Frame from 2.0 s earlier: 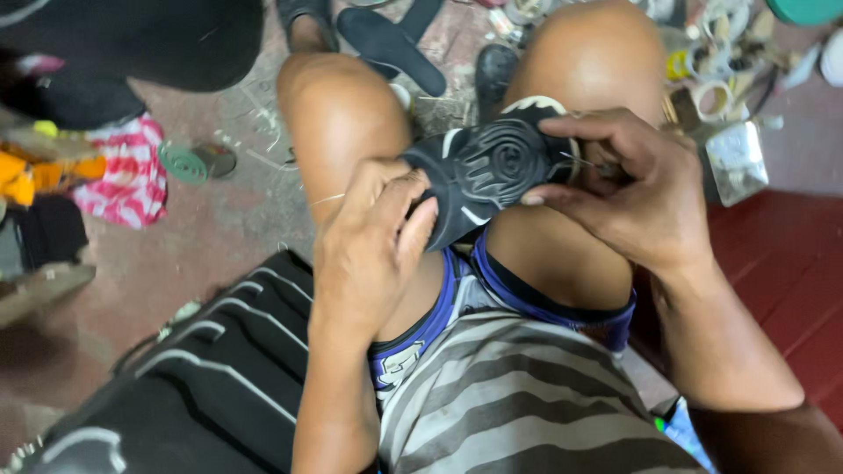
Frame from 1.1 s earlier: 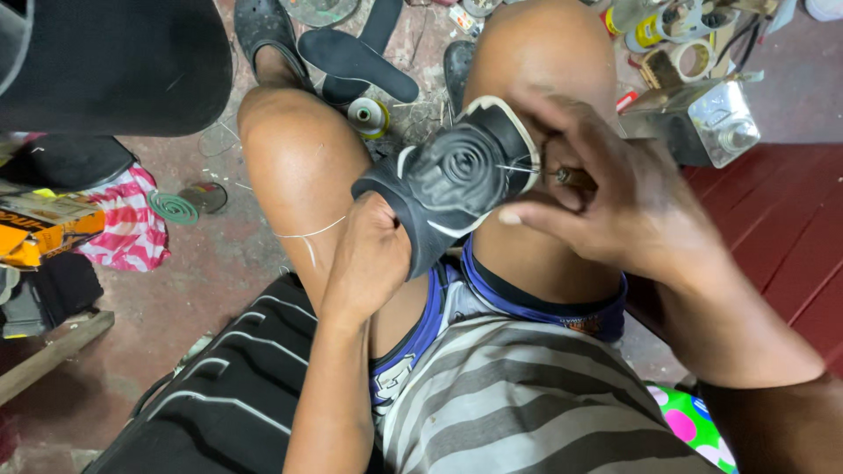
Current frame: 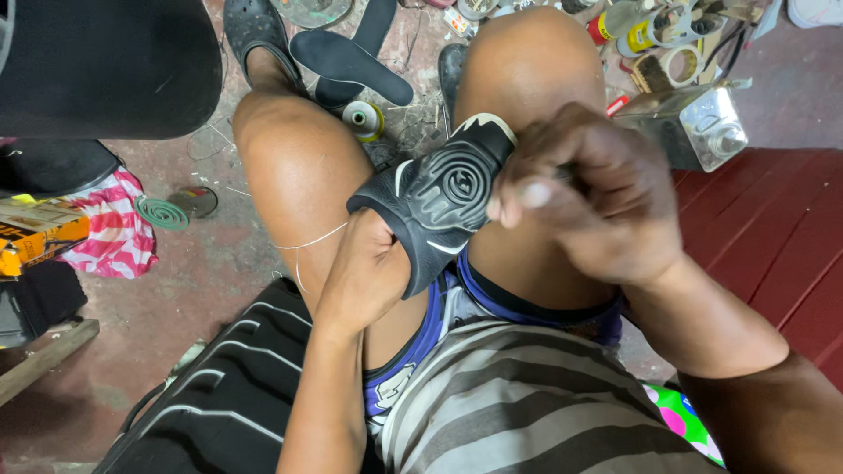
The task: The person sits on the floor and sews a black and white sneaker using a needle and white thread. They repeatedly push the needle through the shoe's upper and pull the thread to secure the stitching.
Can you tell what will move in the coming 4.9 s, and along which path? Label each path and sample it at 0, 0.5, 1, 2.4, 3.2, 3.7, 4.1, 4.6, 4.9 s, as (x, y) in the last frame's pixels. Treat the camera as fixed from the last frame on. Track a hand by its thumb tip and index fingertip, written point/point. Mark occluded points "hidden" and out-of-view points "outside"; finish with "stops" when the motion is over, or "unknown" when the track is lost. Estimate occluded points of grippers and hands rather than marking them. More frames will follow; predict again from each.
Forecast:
black and white sneaker: (432, 200) (402, 212) (426, 206) (433, 199) (429, 194) (449, 208) (475, 206) (456, 210) (452, 209)
brass-handled sewing awl: (564, 175) (452, 171) (566, 118) (585, 243) (582, 220) (579, 206) (624, 189) (594, 198) (547, 216)
white thread: (310, 242) (303, 247) (314, 244) (309, 251) (307, 249) (322, 251) (358, 239) (412, 276) (301, 269)
left hand: (435, 224)/(449, 213) (428, 220)/(437, 215) (385, 276)/(417, 213) (440, 246)/(437, 191) (453, 239)/(447, 212) (351, 282)/(359, 272) (354, 274)/(322, 228) (359, 296)/(377, 292) (420, 249)/(422, 249)
right hand: (515, 196)/(529, 197) (418, 158)/(445, 166) (539, 110)/(539, 135) (550, 230)/(532, 205) (536, 220)/(544, 222) (542, 207)/(547, 194) (580, 185)/(591, 186) (560, 203)/(567, 195) (546, 221)/(561, 208)

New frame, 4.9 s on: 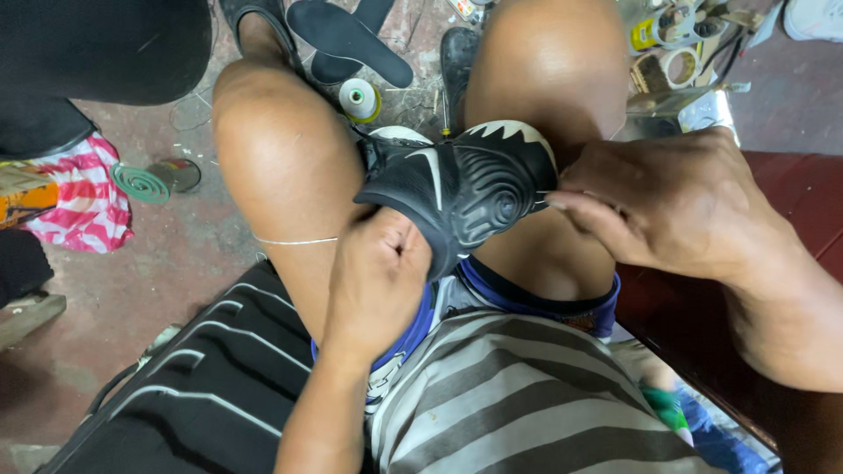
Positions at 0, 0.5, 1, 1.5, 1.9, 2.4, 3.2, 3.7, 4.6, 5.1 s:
black and white sneaker: (458, 188) (446, 190) (449, 193) (452, 191) (444, 184) (446, 165) (436, 178) (434, 185) (450, 189) (442, 190)
brass-handled sewing awl: (560, 198) (528, 197) (566, 180) (608, 161) (645, 145) (645, 186) (589, 223) (592, 220) (597, 215) (565, 194)
white thread: (296, 242) (298, 230) (303, 232) (302, 235) (573, 165) (567, 184) (344, 242) (545, 238) (570, 196) (373, 222)
left hand: (423, 227)/(424, 228) (453, 195)/(460, 181) (453, 216)/(456, 198) (455, 214)/(454, 192) (390, 240)/(389, 219) (552, 216)/(549, 185) (561, 253)/(557, 140) (569, 262)/(541, 135) (373, 235)/(349, 198) (347, 236)/(335, 257)
right hand: (559, 202)/(576, 190) (580, 214)/(552, 197) (573, 220)/(552, 196) (592, 191)/(664, 175) (620, 175)/(700, 155) (583, 214)/(659, 183) (555, 230)/(560, 207) (708, 173)/(705, 154) (529, 266)/(556, 162) (496, 228)/(517, 159)

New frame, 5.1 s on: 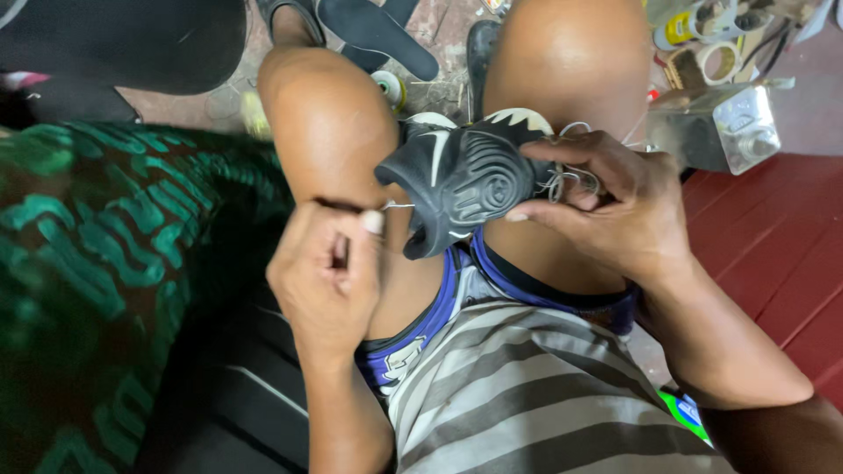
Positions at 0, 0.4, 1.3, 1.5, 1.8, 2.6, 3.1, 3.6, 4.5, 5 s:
black and white sneaker: (464, 178) (469, 181) (464, 174) (462, 173) (479, 178) (562, 156) (508, 155) (481, 165) (469, 172) (450, 168)
brass-handled sewing awl: (586, 184) (588, 180) (583, 169) (584, 172) (602, 179) (634, 171) (654, 165) (667, 188) (679, 150) (533, 175)
white thread: (395, 207) (388, 210) (371, 188) (330, 190) (338, 180) (670, 155) (599, 160) (610, 174) (607, 170) (590, 123)
left hand: (370, 219)/(358, 238) (376, 239)/(365, 216) (325, 225)/(329, 224) (421, 212)/(420, 196) (418, 210)/(406, 218) (522, 206)/(518, 194) (468, 175)/(463, 185) (466, 188)/(473, 196) (465, 202)/(482, 179) (481, 192)/(477, 187)
right hand: (515, 216)/(539, 149) (519, 209)/(545, 147) (515, 204)/(538, 142) (516, 207)/(537, 146) (528, 207)/(549, 146) (619, 190)/(658, 133) (569, 189)/(597, 122) (619, 224)/(651, 88) (651, 160)/(642, 169) (499, 155)/(523, 173)

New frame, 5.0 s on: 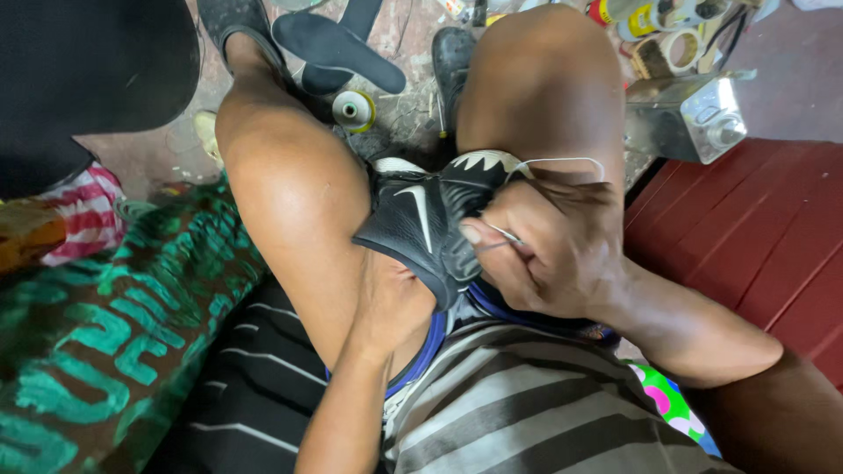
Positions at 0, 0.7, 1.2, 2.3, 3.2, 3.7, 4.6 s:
black and white sneaker: (424, 224) (438, 228) (437, 208) (432, 211) (457, 207) (471, 205) (477, 219)
brass-handled sewing awl: (507, 238) (635, 169) (626, 264) (531, 237) hidden hidden (630, 208)
white thread: (560, 161) (550, 160) (582, 160) (582, 160) (404, 263) (482, 217) (614, 140)
left hand: (458, 244)/(453, 240) (401, 280)/(422, 221) (431, 239)/(436, 213) (444, 257)/(438, 243) (323, 319)/(324, 298) (465, 254)/(466, 237) (471, 260)/(456, 265)
right hand: (471, 220)/(497, 237) (652, 127)/(635, 149) (586, 242)/(572, 220) (565, 250)/(562, 244) unknown

